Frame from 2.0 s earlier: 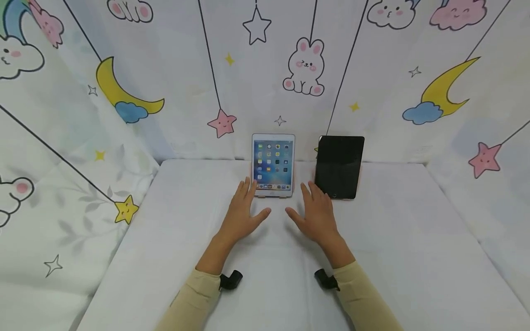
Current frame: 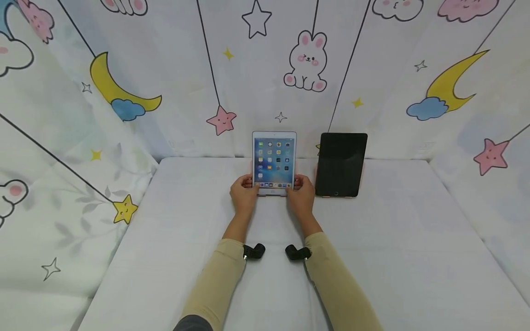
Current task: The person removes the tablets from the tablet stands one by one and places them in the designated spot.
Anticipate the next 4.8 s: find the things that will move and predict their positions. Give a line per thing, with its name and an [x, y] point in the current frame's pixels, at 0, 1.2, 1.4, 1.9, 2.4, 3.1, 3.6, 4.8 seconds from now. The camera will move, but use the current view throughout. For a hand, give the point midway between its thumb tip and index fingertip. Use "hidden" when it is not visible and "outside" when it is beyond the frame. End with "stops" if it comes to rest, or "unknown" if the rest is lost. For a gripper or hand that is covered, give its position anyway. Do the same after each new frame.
white tablet with lit screen: [274, 163] [251, 146] [240, 150] [219, 169] [223, 177] [224, 182] stops
left hand: [256, 180] [232, 166] [220, 170] [198, 184] [203, 191] stops
right hand: [293, 183] [273, 168] [261, 170] [239, 186] [241, 193] [241, 195] [237, 195] [237, 200]

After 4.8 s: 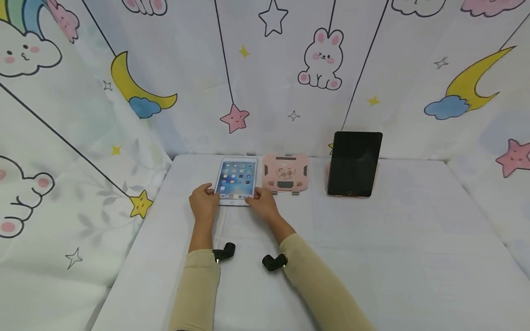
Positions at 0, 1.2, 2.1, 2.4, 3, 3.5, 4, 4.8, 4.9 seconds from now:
black tablet: [354, 164] [354, 164] [355, 164] [355, 164] [356, 164] [356, 163] [378, 163] [414, 182] [413, 184]
left hand: [215, 189] [302, 152] [332, 179] [333, 181] [333, 181] [335, 180] [353, 179] [392, 192] [393, 196]
right hand: [249, 197] [350, 162] [375, 183] [373, 184] [374, 185] [377, 185] [399, 187] [440, 200] [440, 202]

